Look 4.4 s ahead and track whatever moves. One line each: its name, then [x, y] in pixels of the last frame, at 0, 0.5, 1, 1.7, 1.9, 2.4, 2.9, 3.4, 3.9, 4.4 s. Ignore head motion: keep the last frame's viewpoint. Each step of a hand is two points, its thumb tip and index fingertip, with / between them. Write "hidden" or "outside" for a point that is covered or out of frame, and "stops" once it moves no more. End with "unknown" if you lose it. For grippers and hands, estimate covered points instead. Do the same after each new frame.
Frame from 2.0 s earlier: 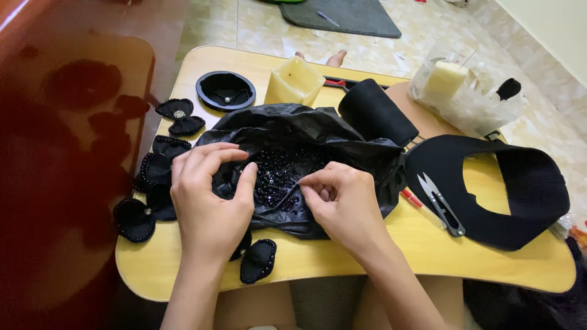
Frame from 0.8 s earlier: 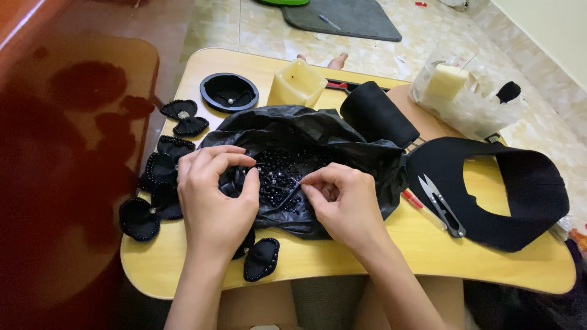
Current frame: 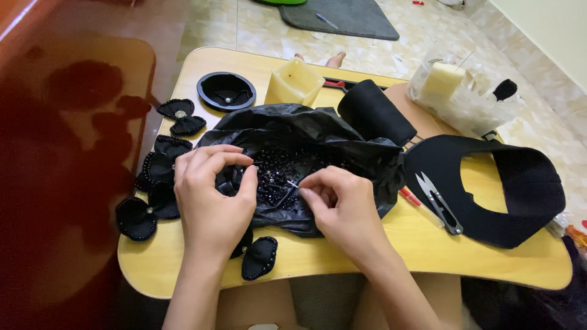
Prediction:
right hand: [307, 193]/[300, 188] [310, 198]/[302, 192] [308, 198]/[300, 193] [304, 198]/[296, 180] [299, 191]/[287, 176] [307, 200]/[299, 193] [310, 202]/[301, 198] [316, 190]/[309, 185] stops

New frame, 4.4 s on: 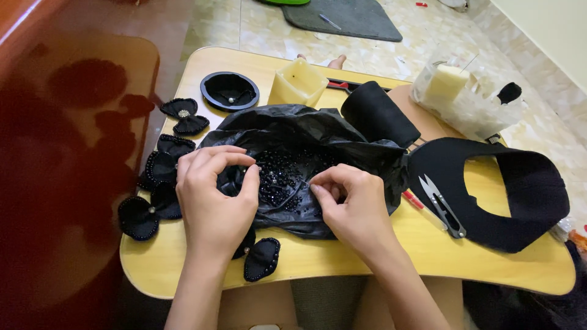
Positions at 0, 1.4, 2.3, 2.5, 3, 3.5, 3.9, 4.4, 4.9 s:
black beaded fabric bow: [253, 253] [253, 253] [253, 253] [265, 265] [294, 294] [324, 324] [356, 300] [362, 291] [363, 297]
threaded sewing needle: [305, 182] [307, 176] [348, 206] hidden hidden hidden hidden hidden hidden
left hand: [252, 170]/[253, 167] [254, 169]/[254, 164] [343, 241]/[348, 235] [345, 308]/[335, 311] outside outside outside/[374, 314] [375, 328]/[383, 318] outside/[388, 317]
right hand: [318, 191]/[310, 185] [316, 186]/[312, 179] [359, 243]/[354, 219] [375, 262]/[372, 247] outside outside outside [408, 326]/[388, 298] outside/[386, 324]

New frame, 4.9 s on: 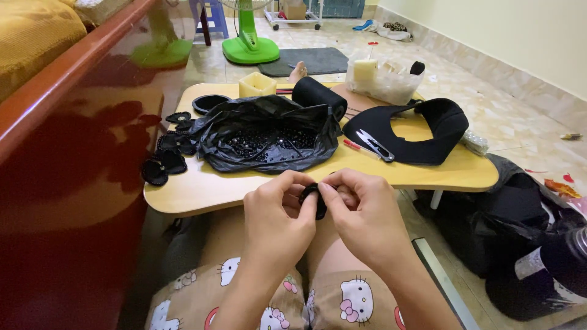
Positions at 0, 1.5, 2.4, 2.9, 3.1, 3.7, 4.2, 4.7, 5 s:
black beaded fabric bow: [314, 200] [318, 193] [323, 189] [323, 186] [323, 184] [311, 181] stops
threaded sewing needle: hidden hidden hidden hidden hidden hidden [309, 171] [304, 181] [304, 181]
left hand: [312, 198]/[315, 187] [309, 184]/[314, 181] [312, 186]/[311, 181] [307, 185]/[306, 181] [305, 184]/[305, 179] [288, 183]/[289, 178] [291, 181]/[291, 176] stops
right hand: [326, 192]/[315, 191] [326, 181]/[317, 182] [323, 185]/[325, 186] [330, 173]/[324, 177] [344, 160]/[321, 165] [367, 150]/[347, 165] [313, 185]/[307, 185] [310, 193]/[301, 195] [310, 191]/[301, 195]

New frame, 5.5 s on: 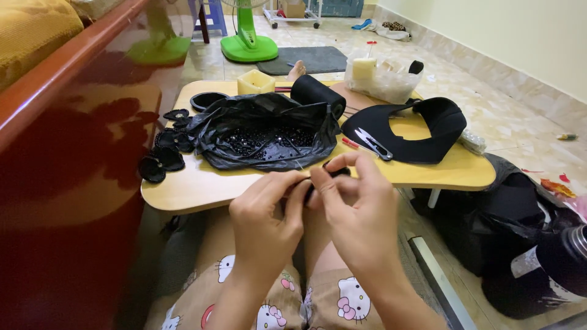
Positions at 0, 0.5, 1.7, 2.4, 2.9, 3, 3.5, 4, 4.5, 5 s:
black beaded fabric bow: [319, 183] [307, 198] [312, 215] [305, 204] [303, 204] [303, 204] [305, 208] stops
threaded sewing needle: [306, 174] [308, 185] hidden [330, 175] [321, 186] stops
left hand: [303, 185]/[305, 179] [303, 186]/[307, 179] [309, 194]/[310, 188] [302, 184]/[310, 181] [300, 184]/[309, 181] [300, 184]/[308, 180] [305, 187]/[314, 187] stops
right hand: [315, 175]/[324, 175] [337, 169]/[320, 172] [316, 205]/[312, 210] [342, 173]/[333, 175] [332, 181]/[326, 185] [333, 182]/[327, 185] [331, 184]/[327, 188] [334, 185]/[331, 184] [332, 186]/[331, 188] [329, 186]/[327, 189]

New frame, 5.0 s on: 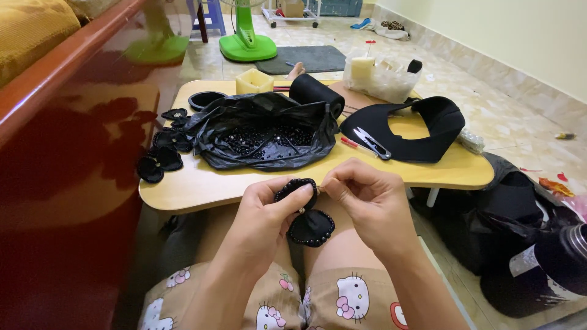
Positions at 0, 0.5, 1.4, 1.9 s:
black beaded fabric bow: [303, 212] [307, 214] [288, 213] [300, 212]
left hand: [306, 192]/[314, 189] [310, 195]/[319, 196] [290, 197]/[291, 192] [299, 191]/[317, 188]
right hand: [327, 186]/[325, 189] [324, 188]/[325, 179] [394, 149]/[388, 154] [358, 165]/[349, 168]

